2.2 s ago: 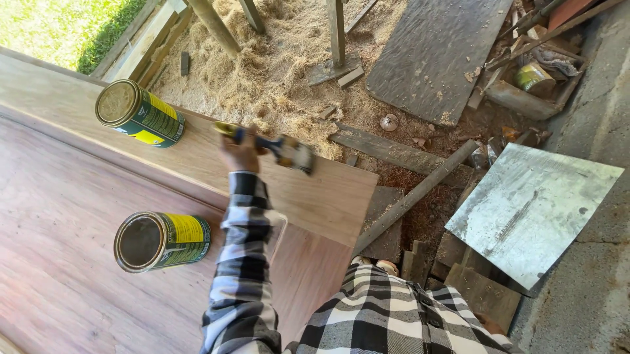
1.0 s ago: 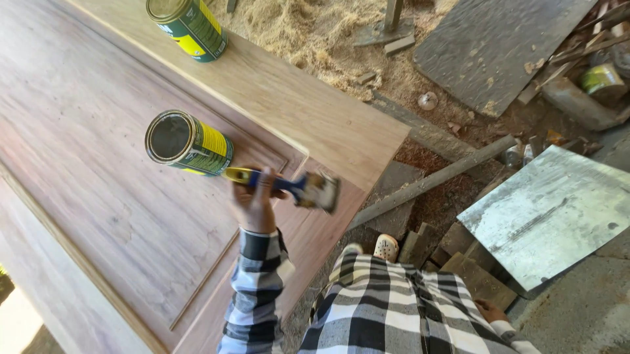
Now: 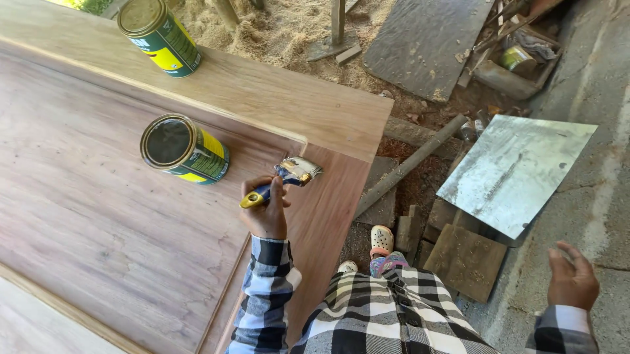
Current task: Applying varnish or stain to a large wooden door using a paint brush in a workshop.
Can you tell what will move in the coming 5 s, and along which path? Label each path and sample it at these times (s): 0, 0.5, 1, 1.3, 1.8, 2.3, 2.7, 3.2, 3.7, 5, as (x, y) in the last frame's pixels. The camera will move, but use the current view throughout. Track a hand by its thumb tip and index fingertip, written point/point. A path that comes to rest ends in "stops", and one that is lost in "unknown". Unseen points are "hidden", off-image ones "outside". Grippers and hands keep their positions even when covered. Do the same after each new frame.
paint brush with blue and yellow handle: (281, 182) (204, 321) outside (238, 279) (325, 143) (252, 139) (276, 150) (275, 145) (275, 144) (286, 126)
left hand: (277, 180)/(270, 182) (185, 325)/(183, 331) outside (230, 252)/(224, 268) (337, 131)/(318, 139) (263, 124)/(246, 139) (285, 137)/(268, 150) (282, 132)/(267, 142) (281, 130)/(268, 137) (293, 123)/(287, 118)
right hand: (551, 253)/(559, 247) (480, 227)/(486, 217) (441, 278)/(444, 273) (443, 284)/(446, 282) (324, 238)/(323, 202) (435, 257)/(431, 227) (462, 315)/(471, 312) (449, 308)/(451, 307) (448, 314)/(449, 312) (450, 314)/(449, 312)

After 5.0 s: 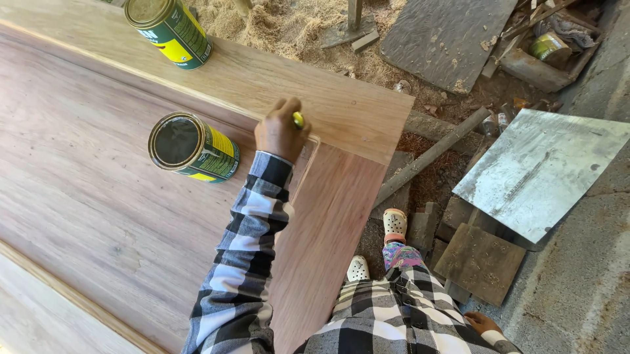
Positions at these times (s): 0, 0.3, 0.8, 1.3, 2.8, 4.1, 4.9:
paint brush with blue and yellow handle: (299, 122) (294, 136) (289, 137) (270, 204) (277, 206) (195, 293) outside
left hand: (307, 119)/(301, 113) (300, 120)/(286, 127) (297, 129)/(286, 130) (276, 192)/(269, 191) (292, 196)/(275, 202) (196, 281)/(189, 289) (159, 350)/outside
right hand: (460, 313)/(459, 310) (460, 310)/(459, 308) (461, 313)/(460, 308) (460, 310)/(458, 304) (466, 318)/(464, 312) (458, 298)/(457, 294) (455, 286)/(453, 279)

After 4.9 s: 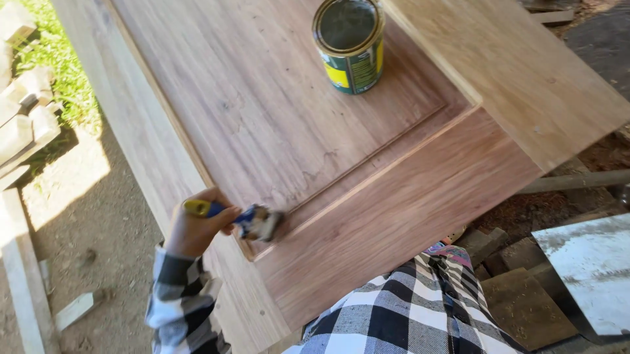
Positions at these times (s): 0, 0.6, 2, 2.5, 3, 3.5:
paint brush with blue and yellow handle: (234, 216) (218, 225) (166, 194) (161, 302) outside outside
left hand: (237, 209)/(233, 213) (230, 235)/(221, 228) (178, 197)/(169, 196) (145, 296)/(146, 305) outside outside
right hand: (489, 316)/(487, 308) (485, 272)/(489, 273) (505, 253)/(504, 259) (503, 209)/(500, 207) (448, 182)/(443, 178) (387, 196)/(384, 195)

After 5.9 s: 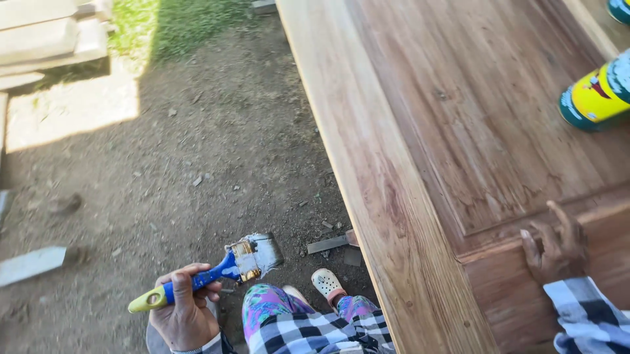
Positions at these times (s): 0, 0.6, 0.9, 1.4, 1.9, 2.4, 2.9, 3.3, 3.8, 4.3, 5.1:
paint brush with blue and yellow handle: (209, 276) (153, 179) (207, 154) (385, 269) (417, 265) (401, 126) outside outside (424, 127) (515, 343) (428, 227)
left hand: (176, 274)/(187, 274) (135, 160)/(132, 162) (194, 129)/(197, 131) (393, 240)/(390, 243) (423, 244)/(418, 241) (424, 118)/(414, 110) outside outside/(589, 351) (440, 142)/(437, 126) outside/(537, 347) (445, 254)/(448, 235)

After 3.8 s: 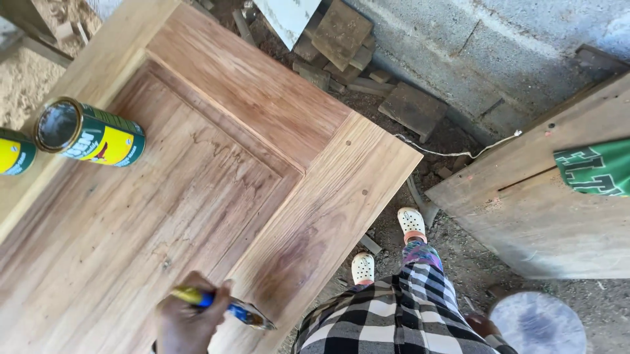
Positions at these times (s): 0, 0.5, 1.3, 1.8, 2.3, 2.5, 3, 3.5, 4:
paint brush with blue and yellow handle: (224, 307) (349, 168) (306, 258) (319, 155) (296, 161) (267, 198) (183, 348) (285, 281) (372, 149)
left hand: (230, 283)/(218, 297) (364, 147)/(342, 156) (318, 234)/(301, 240) (321, 141)/(310, 152) (294, 158)/(286, 158) (264, 193)/(256, 194) (192, 335)/(180, 344) (303, 261)/(279, 266) (383, 135)/(358, 145)
right hand: (460, 316)/(459, 311) (448, 314)/(447, 307) (445, 314)/(442, 310) (446, 323)/(446, 317) (452, 303)/(451, 300) (447, 308)/(446, 303) (453, 323)/(452, 318) stops

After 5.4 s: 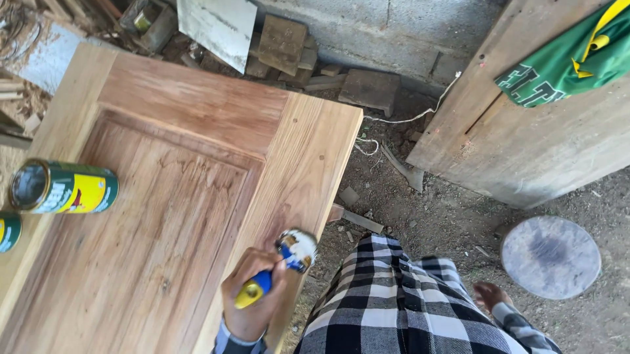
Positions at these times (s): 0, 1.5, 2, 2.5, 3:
paint brush with blue and yellow handle: (279, 267) (266, 144) (273, 83) (214, 224) (260, 278)
left hand: (284, 265)/(278, 265) (267, 135)/(258, 137) (277, 82)/(266, 80) (208, 217)/(201, 224) (272, 256)/(257, 262)
right hand: (474, 288)/(470, 284) (483, 339)/(485, 336) (474, 320)/(476, 316) (470, 317)/(470, 309) (479, 313)/(479, 312)

